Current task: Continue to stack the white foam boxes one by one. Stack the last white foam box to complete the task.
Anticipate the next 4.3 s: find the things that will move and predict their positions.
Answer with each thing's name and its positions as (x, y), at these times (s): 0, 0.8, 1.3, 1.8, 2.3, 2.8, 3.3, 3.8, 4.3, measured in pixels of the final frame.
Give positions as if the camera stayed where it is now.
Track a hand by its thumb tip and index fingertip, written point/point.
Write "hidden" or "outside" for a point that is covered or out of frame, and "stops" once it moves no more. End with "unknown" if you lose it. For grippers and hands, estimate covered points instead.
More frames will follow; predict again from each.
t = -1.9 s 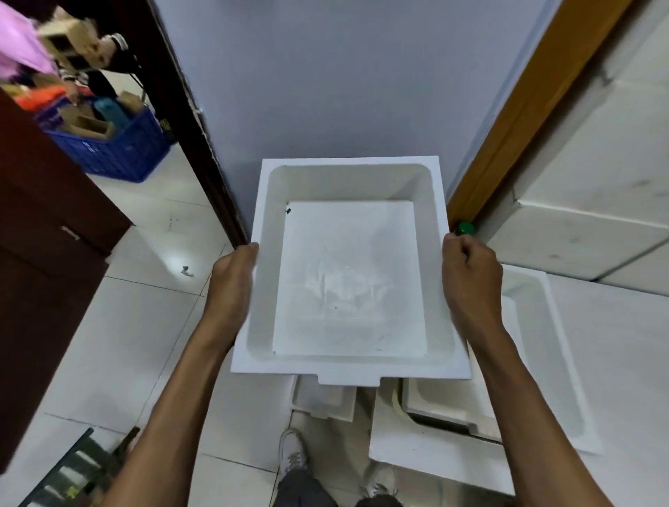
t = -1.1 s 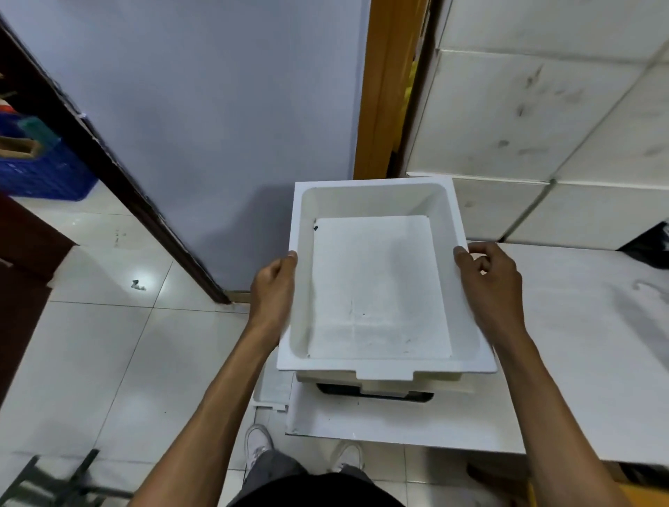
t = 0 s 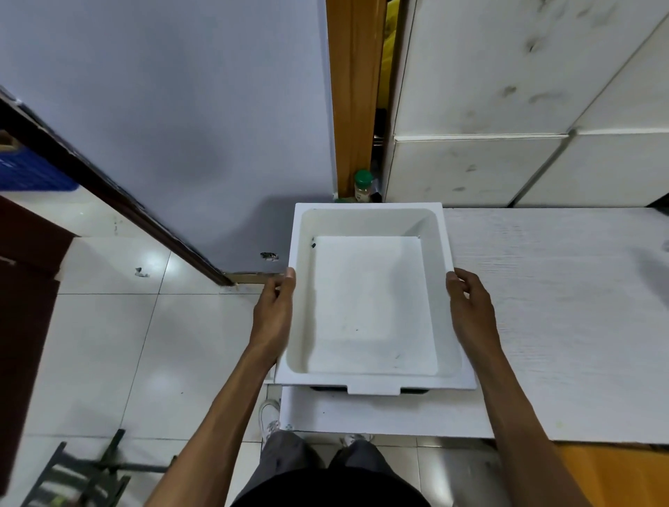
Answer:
left hand: (289, 268)/(298, 280) (287, 270)/(293, 276) (233, 277)/(255, 283) (179, 299)/(201, 304) (179, 313)/(194, 318) (203, 323)/(213, 328) (238, 338)/(245, 343) (261, 340)/(263, 342) (266, 342)/(265, 343)
right hand: (453, 273)/(449, 266) (449, 274)/(456, 270) (393, 243)/(402, 234) (250, 258)/(259, 250) (233, 299)/(239, 293) (267, 323)/(268, 315) (291, 333)/(293, 330) (307, 336)/(313, 333) (317, 343)/(327, 339)

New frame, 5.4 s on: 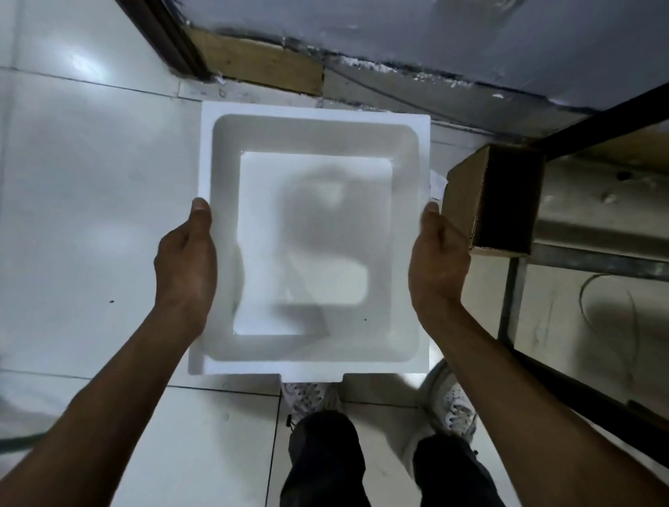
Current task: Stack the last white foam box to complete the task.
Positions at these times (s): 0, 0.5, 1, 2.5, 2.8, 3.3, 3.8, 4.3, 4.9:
white foam box: (313, 240) (253, 190) hidden hidden hidden hidden hidden hidden hidden
left hand: (191, 197)/(217, 236) outside unknown
right hand: (433, 207)/(415, 248) (667, 26)/(629, 183) unknown

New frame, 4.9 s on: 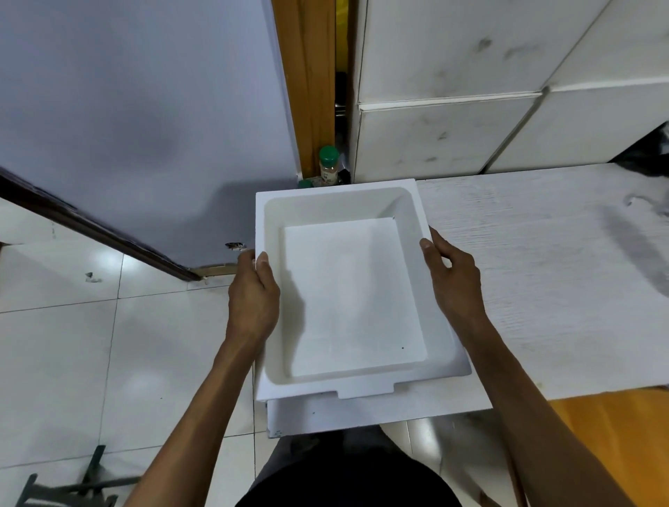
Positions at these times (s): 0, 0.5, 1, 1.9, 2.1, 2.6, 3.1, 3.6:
left hand: (259, 254)/(262, 256) (276, 278)/(254, 265) (274, 300)/(254, 305) (269, 309)/(258, 317) (270, 307)/(253, 319) (250, 262)/(260, 277) (249, 273)/(264, 282) (249, 273)/(263, 281)
right hand: (428, 241)/(426, 226) (419, 262)/(436, 251) (428, 282)/(447, 294) (429, 279)/(443, 287) (430, 278)/(439, 283) (445, 265)/(433, 262) (440, 261)/(435, 251) (440, 258)/(434, 250)

